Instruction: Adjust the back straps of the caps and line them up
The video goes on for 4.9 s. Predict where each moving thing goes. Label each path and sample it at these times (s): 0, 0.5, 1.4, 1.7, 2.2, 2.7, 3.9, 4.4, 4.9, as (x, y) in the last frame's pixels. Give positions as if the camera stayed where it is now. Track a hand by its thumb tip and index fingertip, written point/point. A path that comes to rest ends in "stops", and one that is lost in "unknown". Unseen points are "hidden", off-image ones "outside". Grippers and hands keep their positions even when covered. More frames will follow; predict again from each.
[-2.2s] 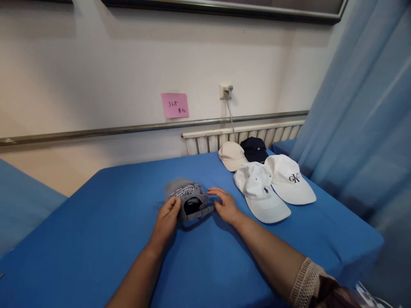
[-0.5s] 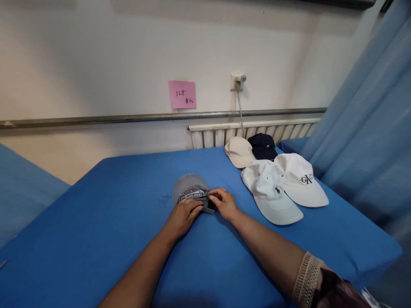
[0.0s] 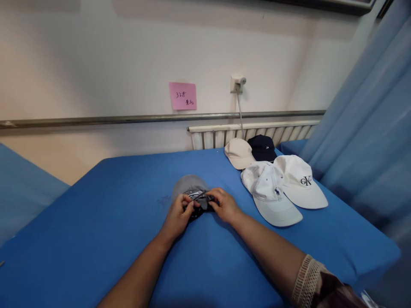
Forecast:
left hand: (195, 202)/(192, 204) (196, 202)/(195, 201) (199, 208)/(200, 207) (199, 207)/(198, 207) (201, 211)/(202, 211) (201, 210)/(200, 215) (202, 212)/(197, 220) (202, 215)/(199, 221) (203, 212)/(199, 214)
right hand: (211, 203)/(204, 196) (208, 202)/(207, 198) (206, 207)/(207, 201) (203, 210)/(205, 203) (204, 213)/(203, 206) (203, 215)/(202, 209) (201, 219)/(201, 214) (200, 222)/(200, 217) (201, 218)/(204, 210)

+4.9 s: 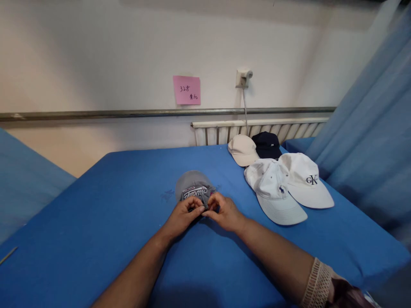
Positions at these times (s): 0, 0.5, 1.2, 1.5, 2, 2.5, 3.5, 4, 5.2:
right hand: (203, 214)/(207, 206) (206, 208)/(207, 210) (213, 198)/(215, 204) (214, 199)/(211, 202) (204, 212)/(200, 202) (204, 213)/(205, 206) (202, 216)/(201, 208) stops

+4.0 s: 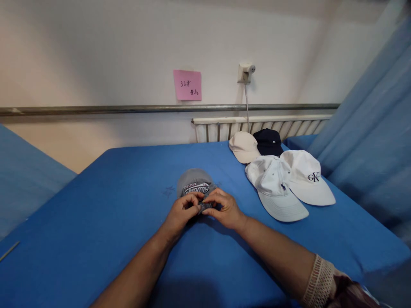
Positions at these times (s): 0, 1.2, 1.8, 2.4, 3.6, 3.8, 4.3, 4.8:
left hand: (202, 206)/(197, 211) (204, 203)/(200, 209) (206, 204)/(203, 201) (205, 204)/(202, 201) (206, 209)/(204, 212) (203, 207)/(199, 213) (203, 207)/(197, 213) (202, 205)/(196, 210)

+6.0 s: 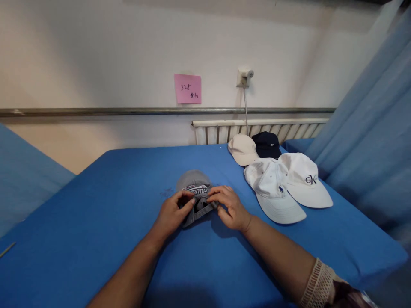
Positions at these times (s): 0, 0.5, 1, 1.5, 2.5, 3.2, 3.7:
gray baseball cap with 'Always' lettering: (196, 196) (199, 201) (200, 205) (200, 206) (197, 218) (202, 221) (211, 233)
left hand: (196, 201)/(195, 196) (201, 222)/(204, 218) (203, 220)/(202, 209) (196, 206)/(195, 206) (195, 205)/(194, 199) (192, 205)/(191, 199) (201, 205)/(199, 194)
right hand: (219, 209)/(208, 203) (220, 193)/(215, 193) (214, 199)/(209, 198) (216, 194)/(213, 193) (204, 220)/(200, 208) (218, 205)/(220, 204) (213, 206)/(211, 202)

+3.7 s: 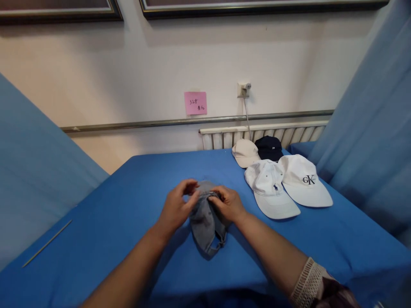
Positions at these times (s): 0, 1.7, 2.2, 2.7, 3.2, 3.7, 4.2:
gray baseball cap with 'Always' lettering: (207, 218) (194, 224) (205, 231) stops
left hand: (198, 194)/(198, 187) (195, 202)/(195, 203) (186, 199)/(187, 205) (185, 197)/(188, 202) (181, 207)/(183, 200) (182, 205)/(183, 202) (181, 204)/(180, 202)
right hand: (210, 198)/(209, 195) (224, 189)/(221, 188) (219, 194)/(217, 193) (209, 206)/(211, 209) (216, 204)/(217, 207) (211, 199)/(214, 202) (215, 195)/(218, 198)

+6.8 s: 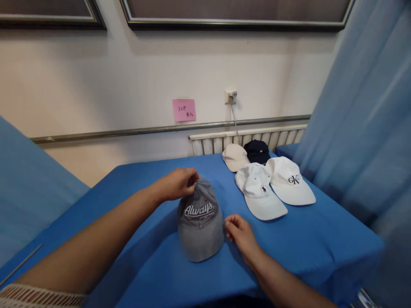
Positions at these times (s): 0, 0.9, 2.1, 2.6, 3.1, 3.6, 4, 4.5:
gray baseball cap with 'Always' lettering: (200, 219) (219, 178) stops
left hand: (193, 187)/(198, 184) (215, 155)/(218, 153) (209, 188)/(210, 189) (205, 224)/(205, 227) (197, 209)/(195, 213) (198, 209)/(196, 212) (194, 206)/(196, 207) (177, 191)/(147, 164)
right hand: (225, 219)/(226, 221) (223, 215)/(220, 217) (223, 216)/(221, 216) (206, 219)/(206, 220) (196, 209)/(193, 210) (198, 209)/(195, 210) (201, 204)/(197, 202) (229, 177)/(251, 150)

